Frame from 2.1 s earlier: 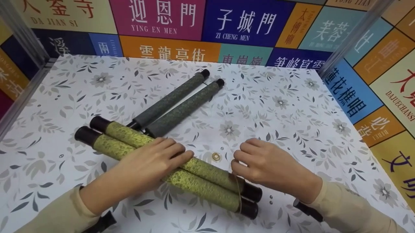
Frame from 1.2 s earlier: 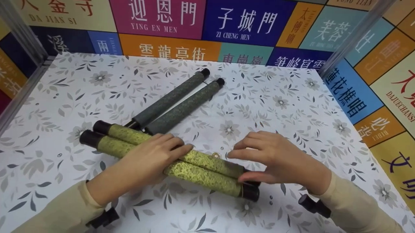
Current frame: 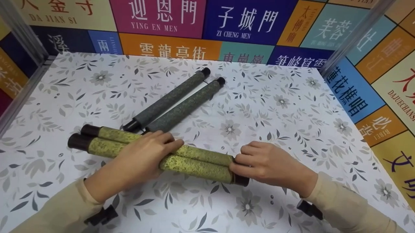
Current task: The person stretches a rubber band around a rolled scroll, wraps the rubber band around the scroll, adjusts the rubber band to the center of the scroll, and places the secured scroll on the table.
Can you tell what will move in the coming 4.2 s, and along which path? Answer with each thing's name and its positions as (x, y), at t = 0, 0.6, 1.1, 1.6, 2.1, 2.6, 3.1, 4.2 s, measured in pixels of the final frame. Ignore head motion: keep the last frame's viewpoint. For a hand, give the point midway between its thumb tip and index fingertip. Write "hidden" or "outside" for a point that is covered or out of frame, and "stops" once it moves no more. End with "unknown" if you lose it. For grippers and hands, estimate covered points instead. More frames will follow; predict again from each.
yellow-green double-roller scroll: (162, 155) (162, 155) (158, 153) (160, 152) (157, 151) (155, 149) (151, 153) (162, 157)
thin tan rubber band: (233, 168) (226, 170) (226, 166) (226, 163) (218, 160) (217, 149) (219, 168) (220, 162)
left hand: (181, 151) (182, 152) (176, 149) (175, 146) (170, 146) (168, 143) (175, 148) (186, 156)
right hand: (239, 161) (227, 176) (227, 177) (224, 178) (215, 172) (217, 165) (229, 150) (227, 156)

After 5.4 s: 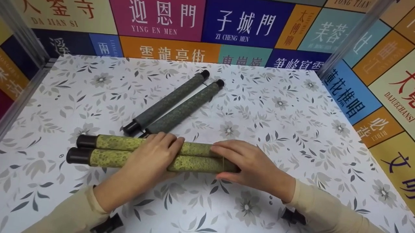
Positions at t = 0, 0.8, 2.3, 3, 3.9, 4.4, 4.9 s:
yellow-green double-roller scroll: (163, 156) (180, 151) (189, 153) (191, 153) (201, 156) stops
thin tan rubber band: (223, 162) (234, 152) (238, 159) (237, 158) (229, 161) (228, 157) (220, 153)
left hand: (188, 154) (169, 146) (174, 149) (177, 149) (187, 151) stops
right hand: (217, 160) (232, 151) (226, 155) (230, 152) (217, 154) (224, 153) (226, 152)

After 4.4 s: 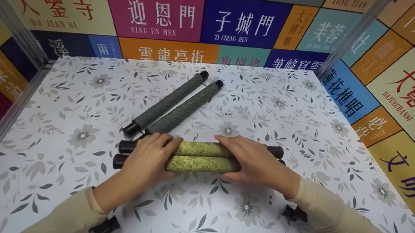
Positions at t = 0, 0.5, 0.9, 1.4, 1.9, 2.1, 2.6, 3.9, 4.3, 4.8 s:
yellow-green double-roller scroll: (200, 157) (198, 154) (208, 159) (200, 151) (206, 144) (207, 141) (204, 136) (208, 130) stops
thin tan rubber band: (228, 157) (220, 153) (222, 160) (214, 150) (220, 142) (221, 139) (222, 134) (218, 129) stops
left hand: (185, 152) (186, 152) (191, 154) (188, 149) (182, 144) (182, 140) (187, 138) (185, 128) (186, 125) (216, 149)
right hand: (223, 154) (226, 152) (211, 155) (226, 148) (232, 138) (232, 135) (231, 131) (228, 126) (229, 126) (226, 135)

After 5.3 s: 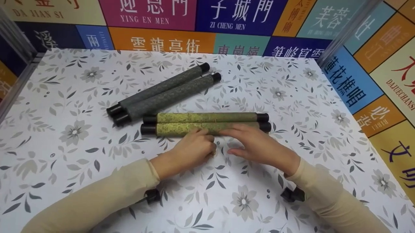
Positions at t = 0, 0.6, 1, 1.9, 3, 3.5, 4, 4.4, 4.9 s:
thin tan rubber band: (213, 152) (218, 149) (215, 153) (213, 156) (213, 160) (215, 160) (219, 160) (220, 160) (218, 165)
left hand: (215, 150) (218, 149) (216, 149) (214, 155) (209, 153) (215, 156) (224, 176) (226, 182) (215, 173)
right hand: (226, 139) (223, 149) (225, 157) (218, 154) (225, 165) (216, 173) (218, 153) (215, 142) (222, 158)

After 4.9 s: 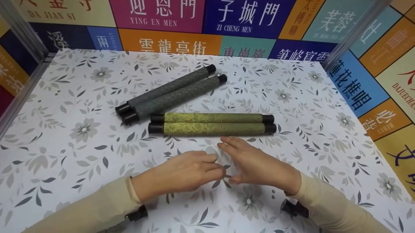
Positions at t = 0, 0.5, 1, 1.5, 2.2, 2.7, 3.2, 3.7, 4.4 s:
thin tan rubber band: (224, 164) (221, 159) (222, 153) (221, 165) (229, 161) (231, 160) stops
left hand: (221, 172) (214, 153) (216, 156) (215, 155) (193, 101) (178, 88) (178, 90) (177, 92) (177, 96)
right hand: (228, 158) (231, 179) (225, 189) (228, 177) (229, 167) (232, 165) (231, 165) (232, 164) (233, 162)

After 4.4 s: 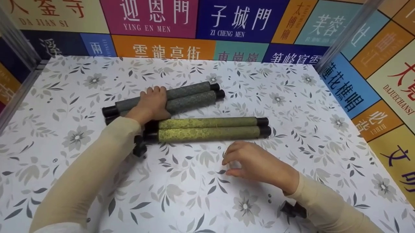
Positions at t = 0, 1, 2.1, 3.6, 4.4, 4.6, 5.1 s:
dark green double-roller scroll: (165, 105) (163, 121) (164, 139) (163, 138) (163, 138) (164, 138) (169, 140)
thin tan rubber band: (228, 163) (242, 132) (246, 133) (245, 136) (248, 135) (246, 135) (250, 139)
left hand: (172, 101) (168, 118) (168, 138) (164, 135) (163, 133) stops
right hand: (228, 167) (236, 131) (240, 132) (239, 137) (245, 132) (240, 134) (240, 139)

